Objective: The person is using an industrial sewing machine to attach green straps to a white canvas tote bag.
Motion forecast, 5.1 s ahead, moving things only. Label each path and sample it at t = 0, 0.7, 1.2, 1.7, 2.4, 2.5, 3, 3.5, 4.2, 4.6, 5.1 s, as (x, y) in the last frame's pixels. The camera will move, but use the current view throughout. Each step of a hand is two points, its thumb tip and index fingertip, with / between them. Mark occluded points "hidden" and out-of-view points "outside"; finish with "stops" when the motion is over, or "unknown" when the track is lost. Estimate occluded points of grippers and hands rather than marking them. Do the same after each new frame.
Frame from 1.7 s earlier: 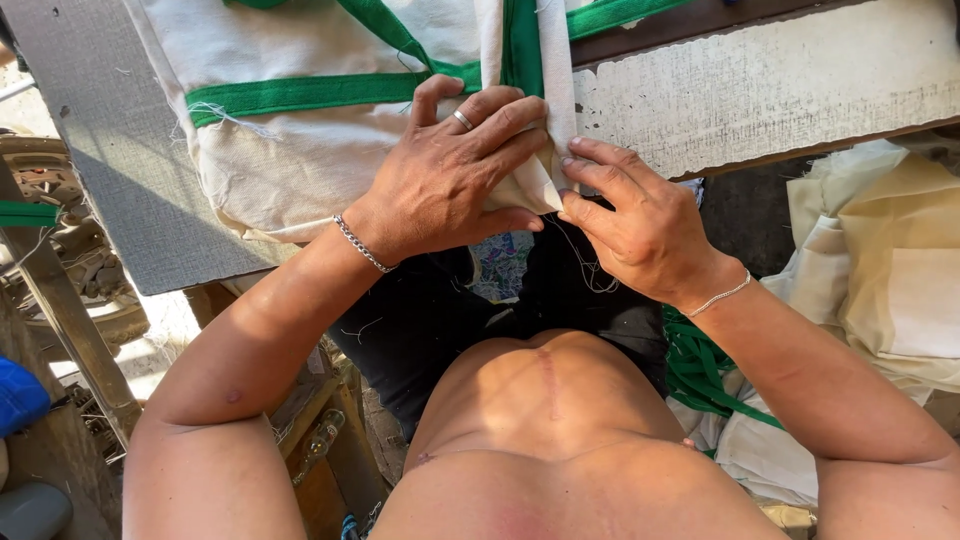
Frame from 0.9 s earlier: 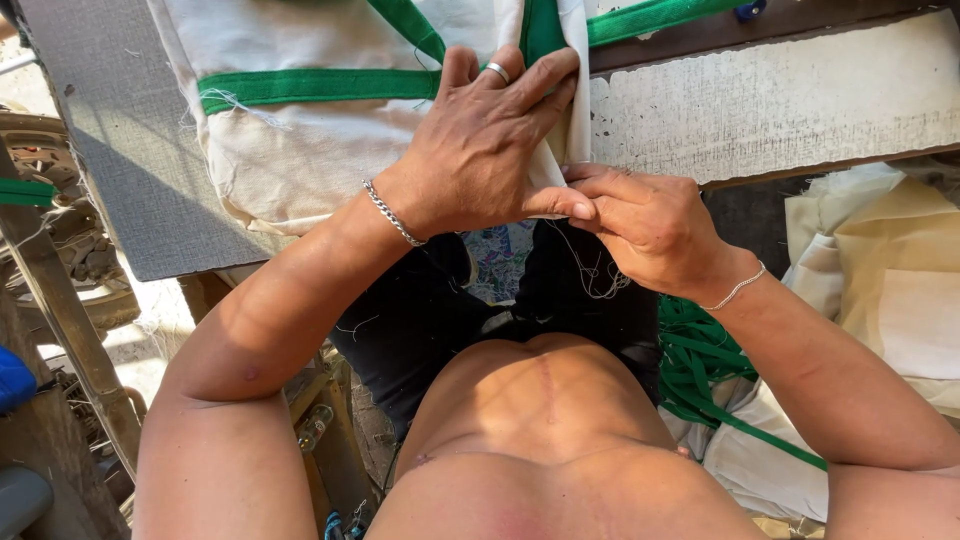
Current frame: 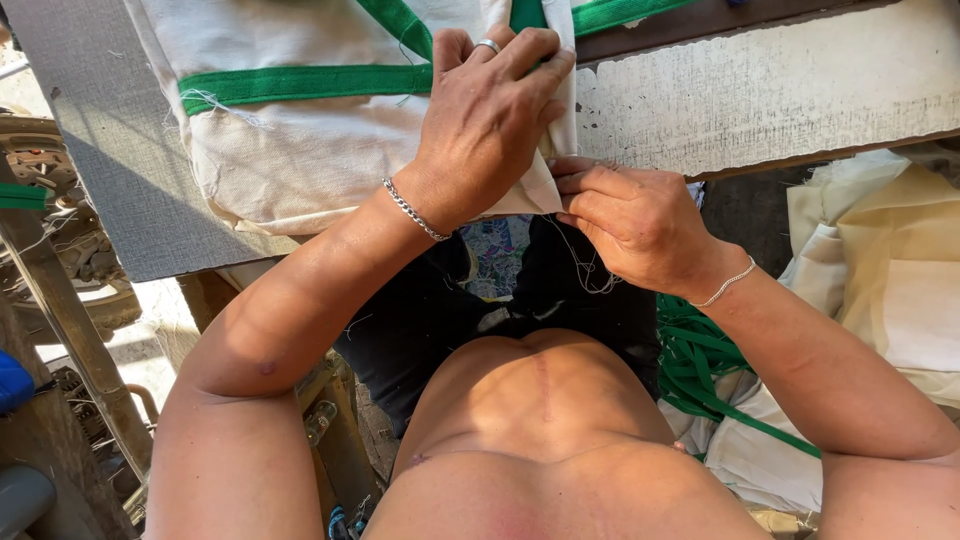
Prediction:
left hand: (553, 85)/(564, 60) (554, 138)/(569, 60) (560, 150)/(540, 83) (543, 151)/(542, 90) (541, 156)/(542, 129) (545, 160)/(546, 123) (538, 187)/(542, 136) (539, 224)/(536, 157) (539, 199)/(525, 156) (532, 122)/(518, 125) (524, 198)/(555, 104)
right hand: (559, 207)/(564, 215) (560, 212)/(557, 210) (558, 209)/(559, 209) (552, 210)/(543, 205) (555, 200)/(552, 201) (557, 200)/(546, 194) (550, 193)/(552, 192) (555, 192)/(558, 189) (542, 168)/(555, 141) (544, 202)/(555, 197) (553, 205)/(557, 203)

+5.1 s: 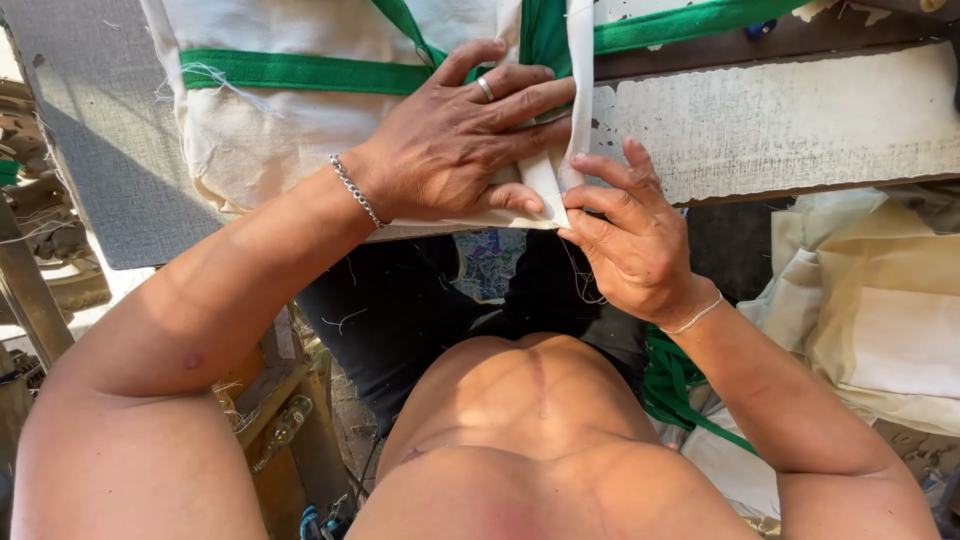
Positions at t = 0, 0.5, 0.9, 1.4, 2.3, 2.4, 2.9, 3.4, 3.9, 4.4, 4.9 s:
white canvas tote bag with green straps: (369, 78) (373, 83) (374, 82) (380, 84) (381, 84) (383, 82) (384, 85) (393, 90) (392, 86) (385, 81) (383, 89)
left hand: (541, 214)/(574, 121) (571, 171)/(558, 136) (559, 195)/(572, 126) (560, 194)/(564, 128) (559, 190)/(587, 102) (553, 166)/(588, 97) (583, 82)/(590, 85) (586, 93)/(582, 91) (579, 129)/(570, 116) (561, 186)/(576, 103) (570, 137)/(575, 106)

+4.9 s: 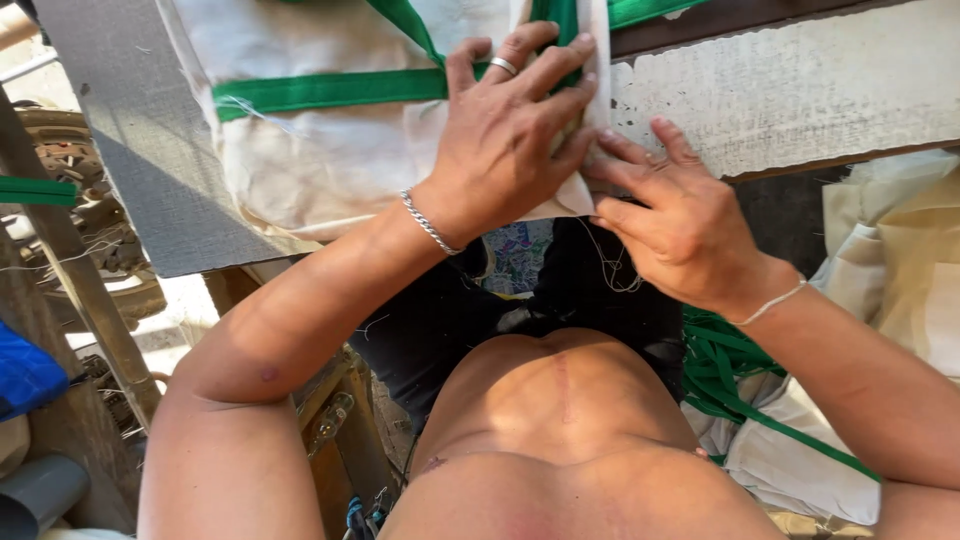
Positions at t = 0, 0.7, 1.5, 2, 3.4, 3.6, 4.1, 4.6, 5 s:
white canvas tote bag with green straps: (393, 85) (395, 25) (387, 11) (378, 11) outside outside outside stops
left hand: (588, 119)/(592, 86) (591, 106)/(584, 68) (567, 111)/(583, 33) (569, 109)/(582, 17) (546, 34)/(555, 42) (535, 58)/(579, 15) (529, 30)/(550, 35) (539, 48)/(564, 28) (542, 43)/(556, 33)
right hand: (597, 209)/(594, 210) (595, 163)/(594, 153) (598, 118)/(594, 124) (597, 108)/(602, 116) (571, 59)/(574, 41) (590, 70)/(585, 61) (590, 58)/(590, 34) (601, 54)/(590, 46) (607, 57)/(587, 40)

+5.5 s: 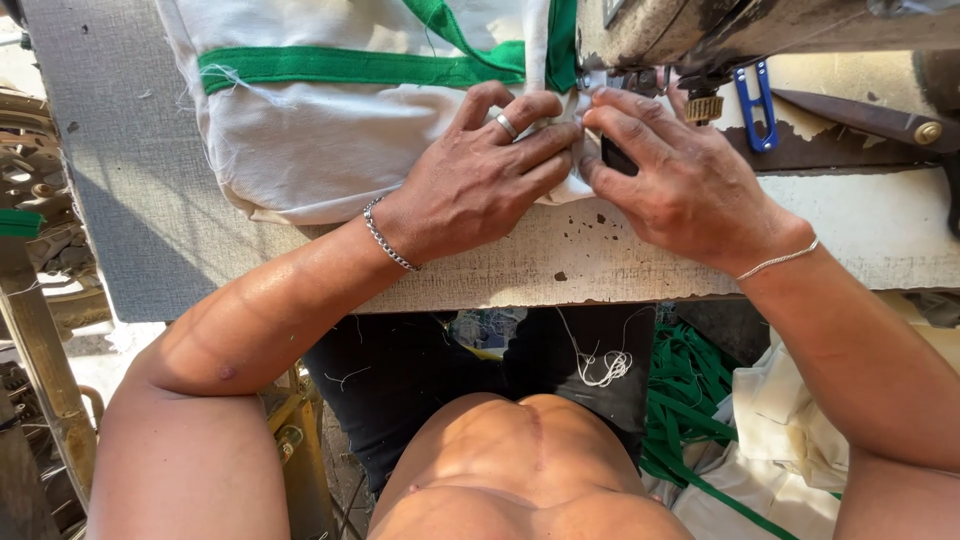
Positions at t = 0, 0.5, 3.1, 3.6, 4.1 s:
white canvas tote bag with green straps: (378, 79) (371, 72) (360, 59) (274, 24) (188, 116)
left hand: (549, 160)/(571, 144) (548, 138)/(581, 117) (535, 120)/(550, 115) (435, 53)/(470, 71) (338, 182)/(363, 191)
right hand: (599, 166)/(585, 153) (609, 147)/(581, 118) unknown

